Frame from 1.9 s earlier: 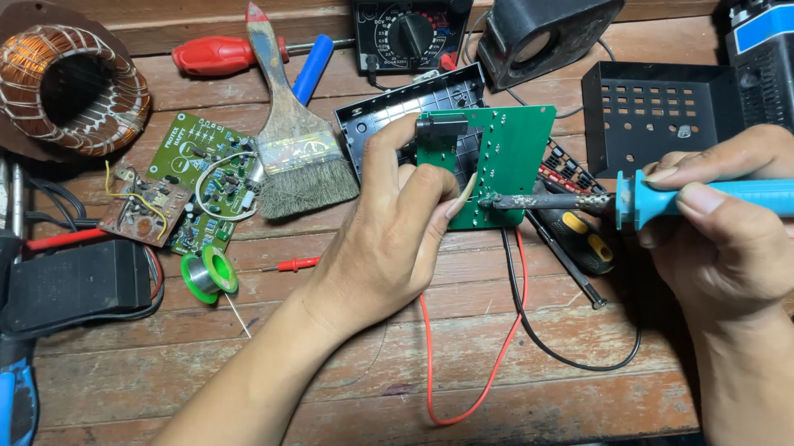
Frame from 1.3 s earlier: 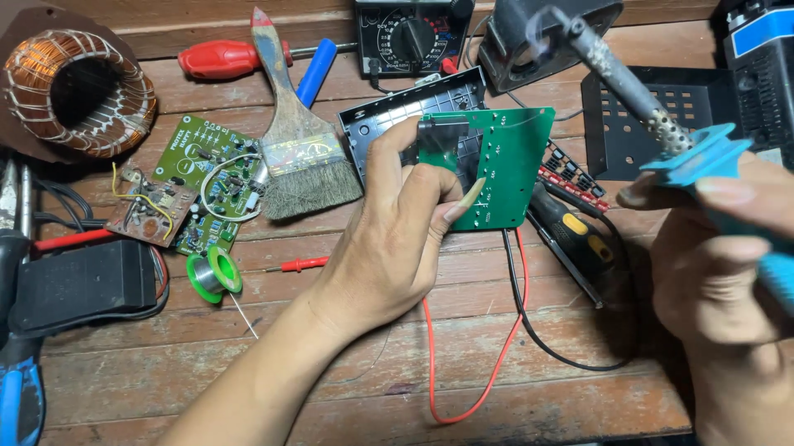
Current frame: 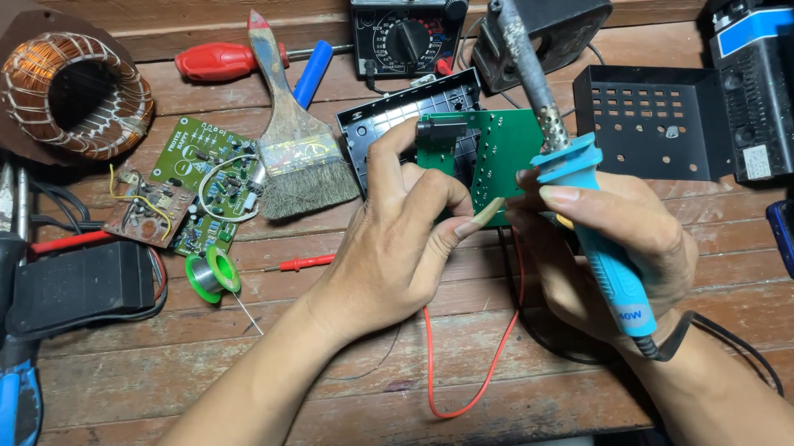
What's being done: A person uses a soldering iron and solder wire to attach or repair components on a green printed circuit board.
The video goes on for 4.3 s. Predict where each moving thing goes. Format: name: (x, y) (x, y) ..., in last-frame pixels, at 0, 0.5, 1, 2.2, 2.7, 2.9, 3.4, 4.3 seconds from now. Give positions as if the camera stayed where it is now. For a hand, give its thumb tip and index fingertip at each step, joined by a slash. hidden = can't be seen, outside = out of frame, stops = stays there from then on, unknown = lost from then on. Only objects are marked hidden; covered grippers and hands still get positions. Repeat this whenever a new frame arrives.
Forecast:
blue-handled soldering iron: (573, 173) (711, 171) (696, 196) (640, 210) (624, 208) (628, 208) (624, 207) (620, 205)
left hand: (462, 218)/(463, 216) (461, 211)/(459, 212) (454, 213)/(452, 212) (442, 212)/(438, 224) stops
right hand: (516, 221)/(562, 202) (744, 217)/(728, 174) (753, 206)/(717, 187) (683, 210)/(658, 193) (663, 207)/(646, 192) (669, 208)/(649, 188) (663, 206)/(646, 189) (659, 204)/(642, 184)

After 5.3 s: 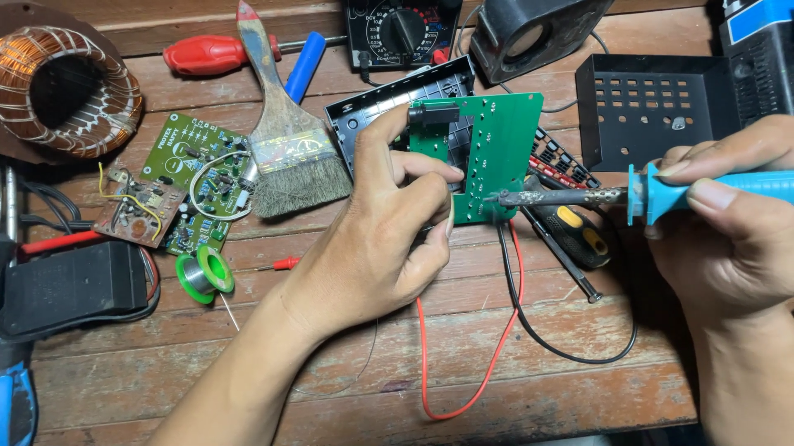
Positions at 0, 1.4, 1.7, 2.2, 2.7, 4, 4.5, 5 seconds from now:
blue-handled soldering iron: (658, 196) (616, 209) (613, 208) (613, 208) (613, 208) (751, 161) (791, 16) (738, 102)
green circuit board with rectangular cutout: (479, 159) (480, 159) (480, 158) (483, 159) (483, 158) (478, 164) (465, 159) (464, 166)
thin solder wire: (231, 315) (231, 316) (231, 316) (232, 317) (231, 316) (233, 326) (234, 319) (352, 338)
left hand: (440, 217)/(434, 223) (443, 216)/(434, 230) (441, 216)/(435, 231) (442, 218)/(436, 232) (441, 218)/(438, 232) (448, 191)/(432, 193) (413, 142)/(402, 159) (411, 114)/(398, 129)
right hand: (704, 195)/(681, 177) (653, 213)/(638, 192) (650, 210)/(636, 188) (647, 207)/(633, 188) (646, 207)/(632, 188) outside/(769, 130) outside outside/(748, 72)

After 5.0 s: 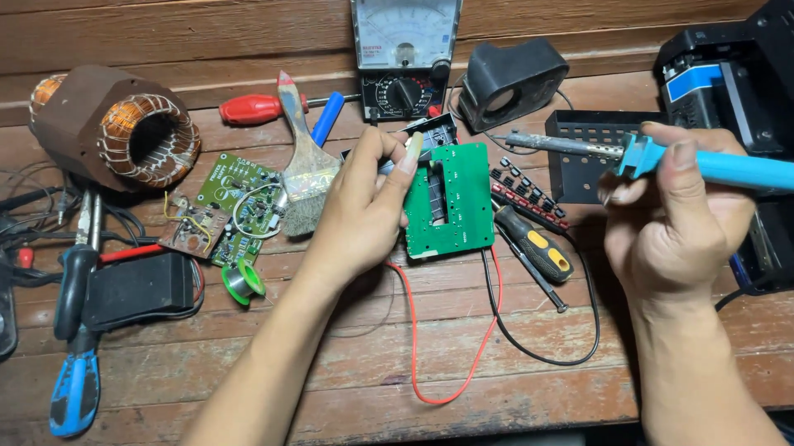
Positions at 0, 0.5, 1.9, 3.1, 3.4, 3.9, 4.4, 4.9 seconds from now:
blue-handled soldering iron: (648, 156) (652, 172) (604, 206) (603, 194) (600, 195) (612, 195) (635, 175) (567, 187)
green circuit board with rectangular cutout: (450, 199) (455, 201) (446, 207) (441, 208) (442, 207) (447, 207) (456, 210) (469, 198)
thin solder wire: (360, 332) (279, 319) (292, 300) (287, 302) (287, 301) (290, 302) (294, 303) (303, 304)
left hand: (410, 160)/(400, 170) (428, 161)/(414, 180) (425, 184)/(416, 197) (423, 186)/(416, 201) (424, 186)/(417, 200) (430, 192)/(421, 201) (444, 203)/(438, 207) (467, 226)/(470, 230)
right hand: (683, 140)/(655, 135) (687, 157)/(662, 151) (629, 213)/(616, 194) (625, 188)/(617, 182) (622, 194)/(609, 182) (632, 197)/(623, 182) (657, 229)/(659, 181) (503, 262)/(566, 203)

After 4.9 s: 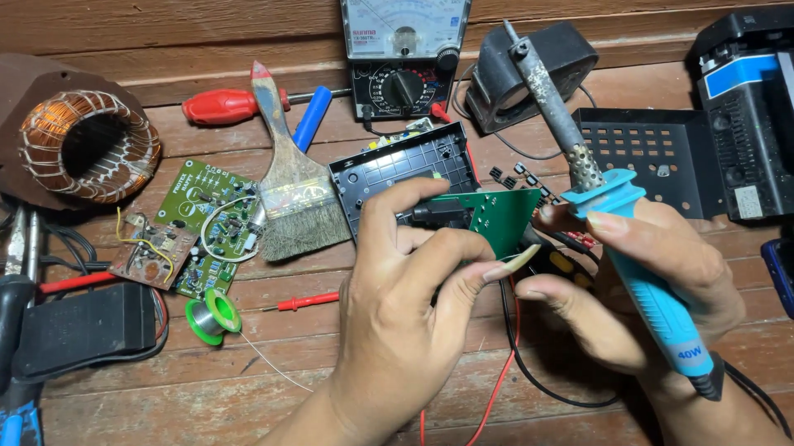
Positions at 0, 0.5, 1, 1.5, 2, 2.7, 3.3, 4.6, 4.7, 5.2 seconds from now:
blue-handled soldering iron: (608, 204) (588, 209) (602, 210) (686, 191) (673, 191) (650, 207) (643, 207) (633, 209) (633, 208) (640, 201)
green circuit board with rectangular cutout: (486, 221) (489, 222) (491, 223) (464, 232) (454, 231) stops
thin solder wire: (275, 365) (274, 368) (275, 365) (261, 363) stops
left hand: (485, 257)/(487, 261) (487, 259)/(486, 260) (484, 257)/(482, 261) (456, 222)/(443, 241) (429, 210)/(423, 229) (428, 208)/(422, 227) (429, 209)/(424, 227) (429, 209)/(423, 231) (429, 210)/(423, 230) (434, 214)/(428, 232)
right hand: (524, 293)/(608, 226) (528, 265)/(578, 222) (542, 251)/(595, 231) (740, 234)/(718, 184) (732, 176)/(704, 187) (706, 202)/(676, 197) (696, 202)/(666, 196) (681, 200)/(657, 197) (681, 200)/(656, 196) (688, 185)/(661, 191)

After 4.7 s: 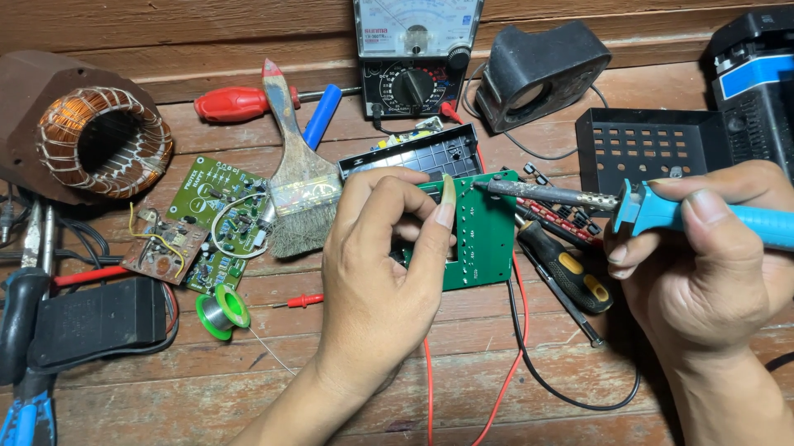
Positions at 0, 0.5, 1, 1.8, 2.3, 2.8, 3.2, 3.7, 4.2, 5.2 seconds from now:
blue-handled soldering iron: (645, 209) (652, 203) (661, 204) (665, 209) (654, 210) (651, 210) (651, 211) (674, 205) (659, 208) (651, 210)
right hand: (695, 202)/(669, 198) (702, 187)/(674, 193) (712, 187)/(683, 194) (718, 194)/(688, 202) (706, 195)/(680, 199) (706, 196)/(680, 200) (705, 198)/(678, 202) (728, 187)/(698, 199) (714, 194)/(687, 201) (703, 196)/(677, 200)

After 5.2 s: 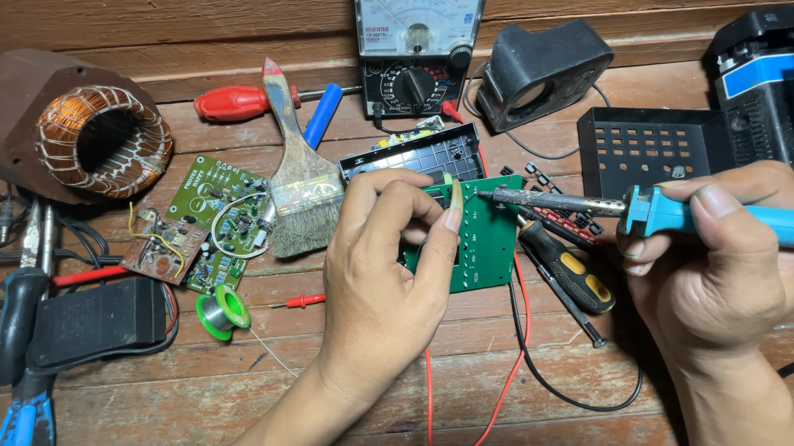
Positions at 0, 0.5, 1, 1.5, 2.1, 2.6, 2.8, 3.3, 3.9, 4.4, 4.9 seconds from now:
blue-handled soldering iron: (653, 212) (654, 212) (653, 212) (671, 210) (657, 223) (652, 223) (649, 224) (643, 224) (642, 221) (643, 222) (651, 222)
right hand: (706, 198)/(679, 201) (707, 195)/(678, 202) (706, 198)/(679, 204) (729, 198)/(695, 202) (707, 208)/(679, 212) (701, 211)/(676, 212) (698, 212)/(672, 212) (691, 213)/(667, 212) (686, 206)/(663, 208) (688, 209)/(661, 208) (699, 207)/(675, 211)

